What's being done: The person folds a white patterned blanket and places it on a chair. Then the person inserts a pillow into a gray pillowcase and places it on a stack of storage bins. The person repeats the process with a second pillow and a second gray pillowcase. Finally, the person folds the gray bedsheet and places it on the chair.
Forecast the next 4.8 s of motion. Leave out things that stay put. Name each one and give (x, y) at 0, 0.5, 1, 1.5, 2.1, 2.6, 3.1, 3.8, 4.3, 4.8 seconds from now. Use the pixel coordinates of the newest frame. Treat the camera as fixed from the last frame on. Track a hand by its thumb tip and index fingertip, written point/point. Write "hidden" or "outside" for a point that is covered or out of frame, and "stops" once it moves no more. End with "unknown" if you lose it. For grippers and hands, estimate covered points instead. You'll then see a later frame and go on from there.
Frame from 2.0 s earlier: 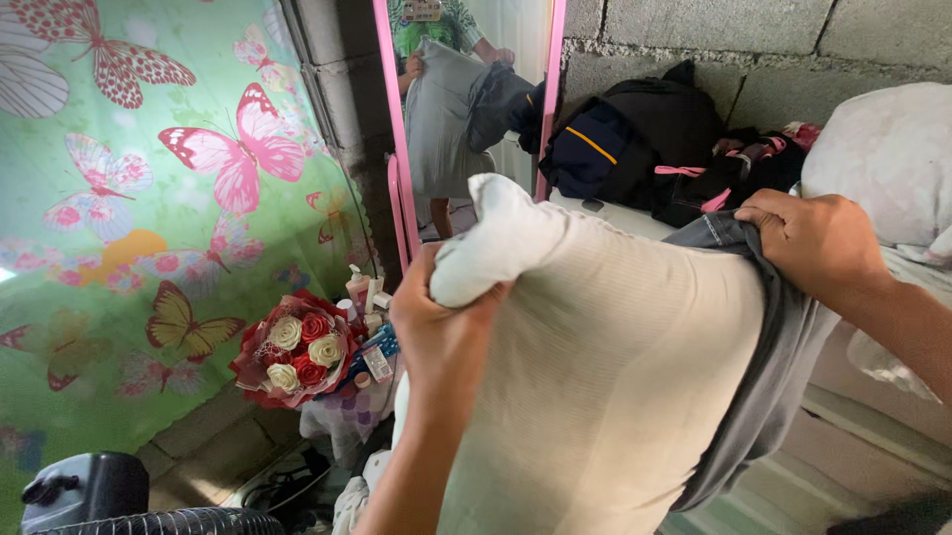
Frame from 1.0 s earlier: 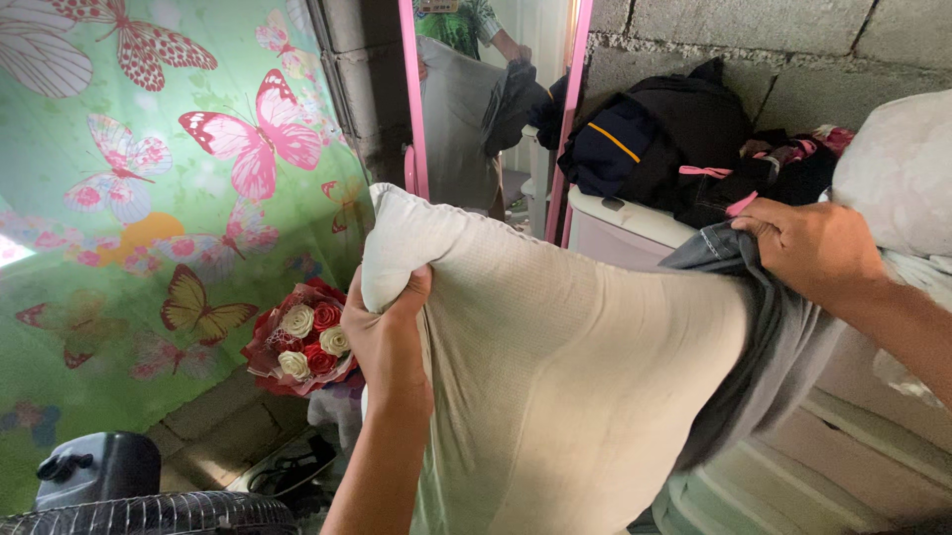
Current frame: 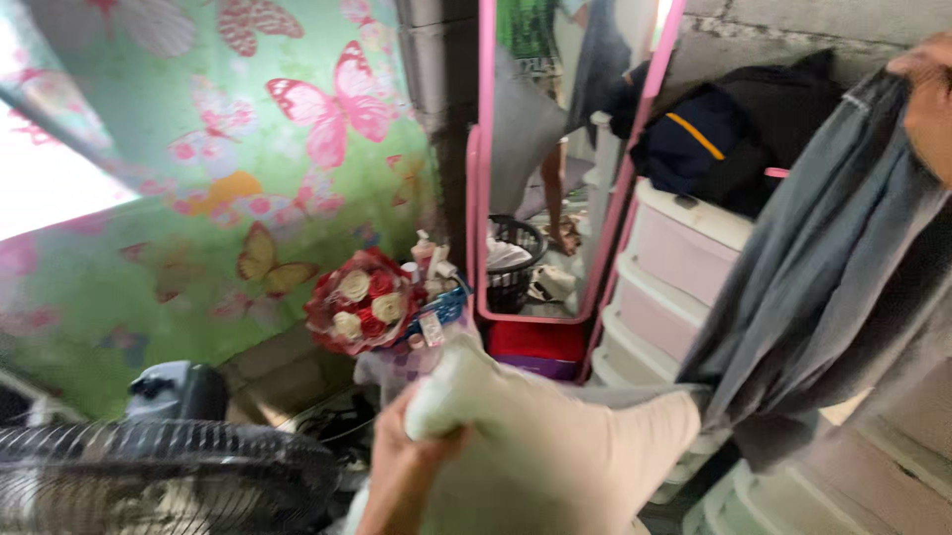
off-white striped pillow: (535, 461) (521, 484) (501, 514) (574, 532) outside outside (666, 473) (833, 441) outside outside
gray pillowcase: (818, 267) (744, 180) (593, 285) (539, 311) (477, 359) (478, 425) stops
left hand: (466, 423)/(460, 389) (488, 465)/(481, 441) (480, 506)/(482, 475) outside/(547, 528) outside/(582, 527) outside/(593, 506) (687, 406)/(702, 375) (664, 447)/(630, 324) (879, 468)/(809, 404) (833, 519)/(792, 483)
right hand: (815, 129)/(805, 139) (751, 45)/(740, 53) (584, 149)/(585, 155) (499, 184)/(508, 187) (471, 262)/(475, 262) (475, 397)/(460, 322) (749, 529)/(754, 383) (925, 361)/outside outside outside

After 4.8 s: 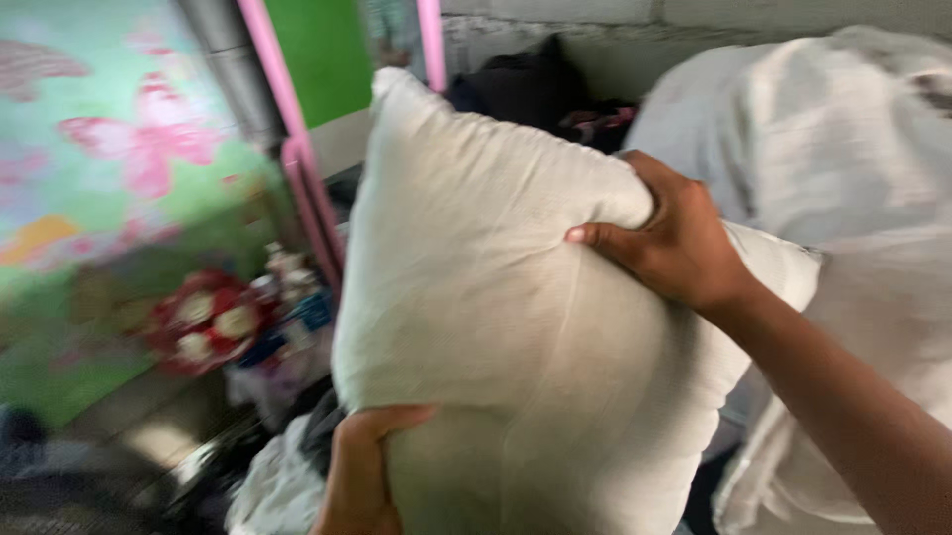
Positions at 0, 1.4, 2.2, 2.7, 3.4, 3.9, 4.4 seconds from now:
off-white striped pillow: (543, 334) (438, 313) (455, 248) (533, 169) (592, 161) (547, 154) (574, 121)
left hand: (421, 407)/(444, 391) (340, 359)/(365, 357) (359, 241)/(373, 234) (449, 84)/(454, 90) outside (404, 108)/(398, 124) (440, 15)/(426, 31)
right hand: (569, 238)/(603, 195) (464, 230)/(509, 205) (507, 163)/(530, 160) (617, 67)/(627, 80) (630, 52)/outside (581, 107)/(612, 67) (610, 83)/(644, 51)

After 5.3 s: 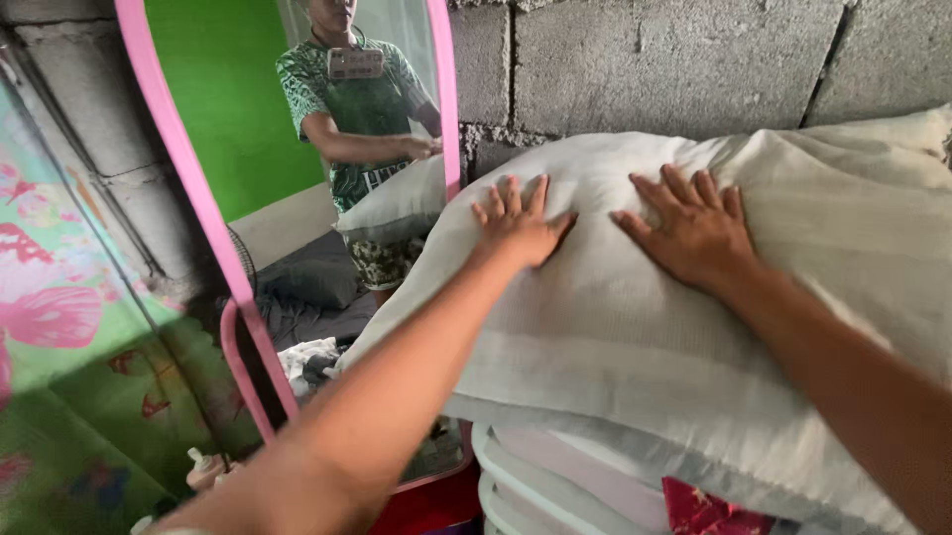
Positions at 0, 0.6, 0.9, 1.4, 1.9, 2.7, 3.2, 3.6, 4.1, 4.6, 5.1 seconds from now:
off-white striped pillow: (669, 297) (690, 311) (697, 323) outside stops
left hand: (572, 215)/(539, 174) (673, 217)/(656, 169) (632, 201)/(597, 147) outside unknown
right hand: (616, 223)/(639, 174) (705, 241)/(704, 191) (701, 231)/(712, 180) (429, 413)/(410, 313) unknown

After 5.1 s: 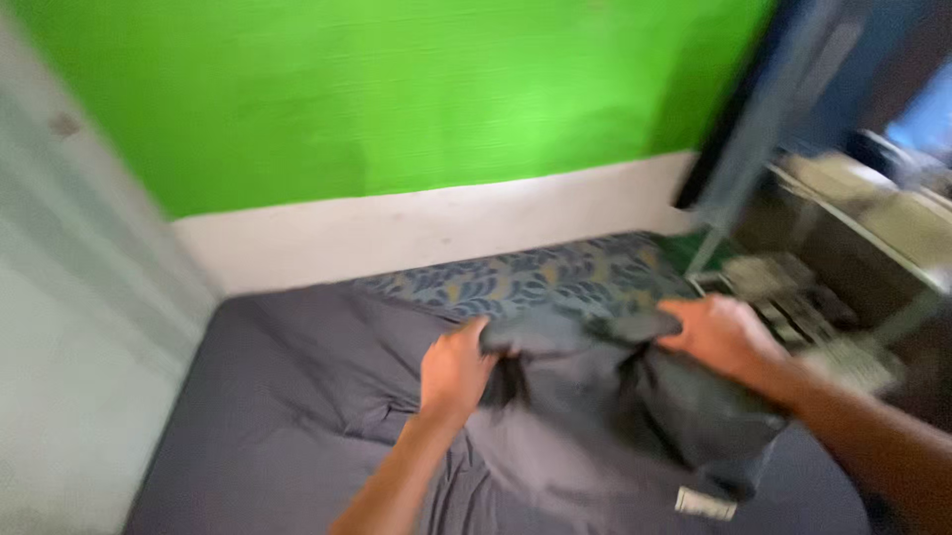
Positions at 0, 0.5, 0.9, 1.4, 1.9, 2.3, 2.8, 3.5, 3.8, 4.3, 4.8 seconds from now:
gray pillowcase with tag: (617, 409) outside hidden hidden hidden hidden hidden hidden hidden hidden hidden
left hand: (502, 355)/(487, 324) (898, 276)/(834, 216) unknown
right hand: (656, 343)/(662, 307) outside outside unknown

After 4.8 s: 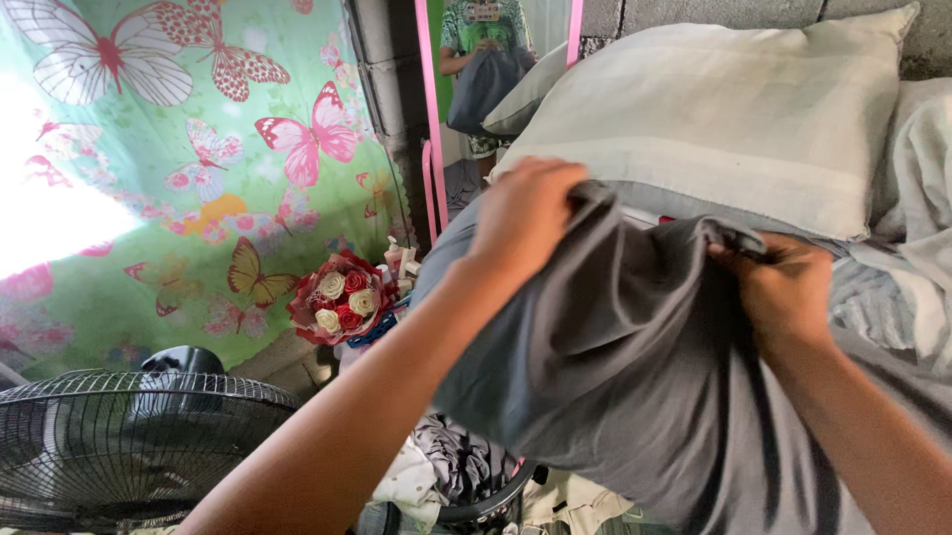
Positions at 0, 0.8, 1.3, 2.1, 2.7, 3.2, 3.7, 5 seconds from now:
gray pillowcase with tag: (640, 364) (515, 359) (499, 354) (603, 339) (628, 396) (609, 425) (488, 416) (575, 498)
pale greenish-white pillow: hidden hidden hidden hidden (583, 225) (496, 313) (503, 250) (558, 410)
left hand: (561, 202)/(574, 170) (606, 191)/(565, 188) (431, 169)/(427, 162) (565, 183)/(555, 199) (571, 265)/(560, 218) (605, 249)/(598, 243) (510, 117)/(457, 160) (450, 387)/(434, 367)
right hand: (713, 248)/(715, 244) (586, 247)/(596, 219) (576, 162)/(572, 214) (753, 172)/(754, 213) (693, 197)/(706, 245) (698, 300)/(720, 312) (616, 359)/(626, 352) (545, 365)/(576, 345)

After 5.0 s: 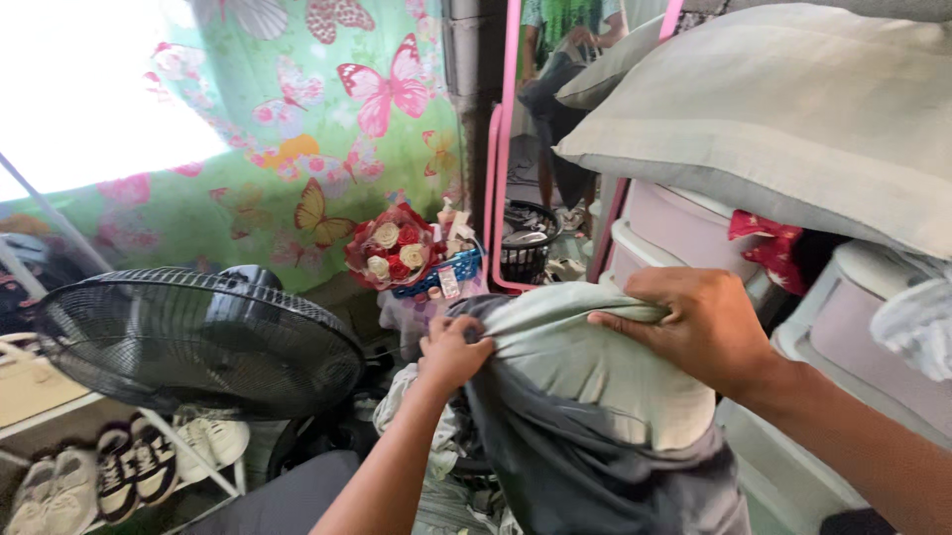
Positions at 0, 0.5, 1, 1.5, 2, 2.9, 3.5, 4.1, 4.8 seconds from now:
gray pillowcase with tag: (595, 468) (614, 452) (510, 413) (523, 442) (579, 424) (467, 354) (576, 393) (520, 388) (545, 332)
pale greenish-white pillow: (602, 372) (623, 307) (665, 415) (663, 310) (825, 335) (731, 419) (836, 439) (850, 441) (801, 339)
left hand: (490, 343)/(476, 323) (466, 290)/(496, 291) (524, 260)/(544, 262) (442, 324)/(448, 293) (532, 292)/(552, 275) (516, 266)/(532, 235) (427, 268)/(423, 277) (271, 270)/(247, 281) (408, 226)/(417, 195)
right hand: (596, 327)/(630, 314) (703, 254)/(746, 227) (574, 304)/(614, 241) (640, 120)/(665, 77) (893, 150)/outside (576, 320)/(591, 258) (708, 320)/(694, 270) (793, 334)/(793, 288) (731, 209)/(731, 185)

